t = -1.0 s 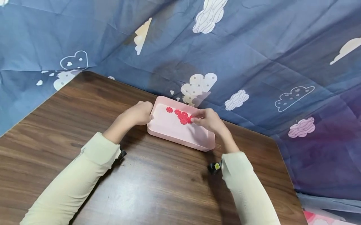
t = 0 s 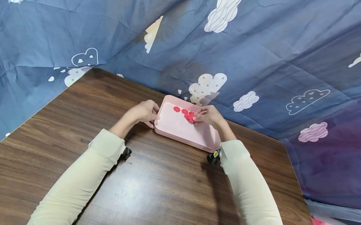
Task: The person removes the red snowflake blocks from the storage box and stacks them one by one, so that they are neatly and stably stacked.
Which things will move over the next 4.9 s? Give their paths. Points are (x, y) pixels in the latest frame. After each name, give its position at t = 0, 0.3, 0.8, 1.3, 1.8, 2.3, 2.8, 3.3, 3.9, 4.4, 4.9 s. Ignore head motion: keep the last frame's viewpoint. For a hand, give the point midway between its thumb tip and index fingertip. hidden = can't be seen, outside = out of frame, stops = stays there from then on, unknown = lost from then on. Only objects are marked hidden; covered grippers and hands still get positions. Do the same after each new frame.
red snowflake block: (193, 118) (201, 119) (226, 126) (232, 141) stops
red snowflake block: hidden hidden hidden hidden hidden hidden (196, 120) (195, 120) (196, 120) (202, 118) (223, 122)
right hand: (200, 118) (211, 118) (234, 126) (240, 140) (240, 138) (221, 119) (202, 118) (202, 120) (204, 120) (210, 118) (230, 121)

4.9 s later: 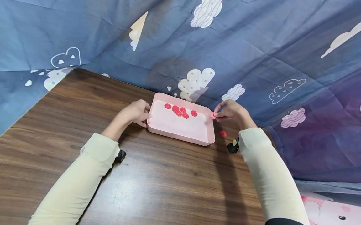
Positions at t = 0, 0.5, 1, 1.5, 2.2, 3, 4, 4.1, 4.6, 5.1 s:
red snowflake block: (213, 116) (224, 128) (221, 133) (222, 134) (222, 134) (222, 134) (222, 134) (222, 134) (222, 134) hidden
red snowflake block: (194, 113) (194, 113) (194, 113) (194, 113) (194, 113) (192, 116) (200, 117) (203, 117) (221, 123) (223, 132)
right hand: (220, 115) (232, 129) (230, 134) (224, 122) (201, 114) (197, 119) (207, 116) (210, 116) (227, 123) (230, 131)

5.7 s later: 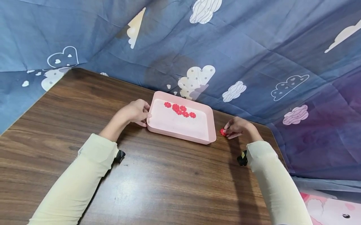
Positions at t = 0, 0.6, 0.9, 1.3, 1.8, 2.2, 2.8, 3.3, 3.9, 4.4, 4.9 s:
red snowflake block: (192, 115) (192, 115) (192, 115) (192, 115) (191, 116) (192, 117) (195, 115) (207, 114) (223, 123) (224, 130) (224, 131)
right hand: (231, 132) (230, 125) (218, 114) (205, 112) (196, 116) (198, 117) (203, 114) (214, 114) (231, 123) (233, 130) (232, 130)

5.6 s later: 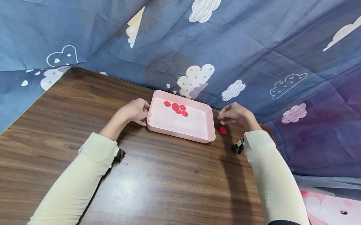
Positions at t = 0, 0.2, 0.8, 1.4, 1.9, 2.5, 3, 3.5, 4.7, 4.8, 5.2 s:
red snowflake block: (185, 114) (185, 114) (185, 114) (183, 113) (185, 114) (192, 113) (201, 113) (218, 117) (223, 129) stops
right hand: (223, 117) (214, 112) (192, 114) (190, 114) (191, 114) (198, 112) (208, 113) (225, 116) (231, 129) (231, 129) (229, 124)

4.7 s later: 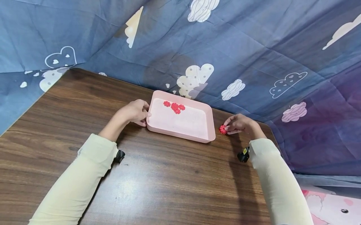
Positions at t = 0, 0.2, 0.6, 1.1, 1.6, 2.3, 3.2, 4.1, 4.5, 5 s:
red snowflake block: (177, 111) (177, 111) (177, 111) (177, 111) (176, 111) (179, 111) (204, 110) (224, 126) (223, 129) (223, 129)
right hand: (231, 128) (231, 128) (229, 123) (205, 112) (183, 112) (187, 111) (211, 110) (231, 124) stops

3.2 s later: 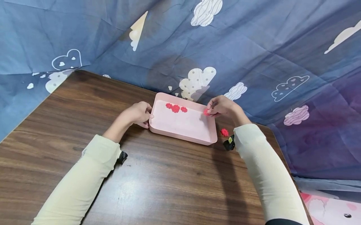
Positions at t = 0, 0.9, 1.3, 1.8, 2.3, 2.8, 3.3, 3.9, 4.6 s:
red snowflake block: (206, 112) (226, 128) (225, 131) stops
red snowflake block: (184, 109) (184, 109) (184, 109) (184, 109) (184, 109) (184, 109) (183, 110) (187, 115) (198, 114)
right hand: (213, 112) (233, 127) (233, 129) (233, 129) (221, 119) (209, 111) (190, 112) (194, 115) (205, 114)

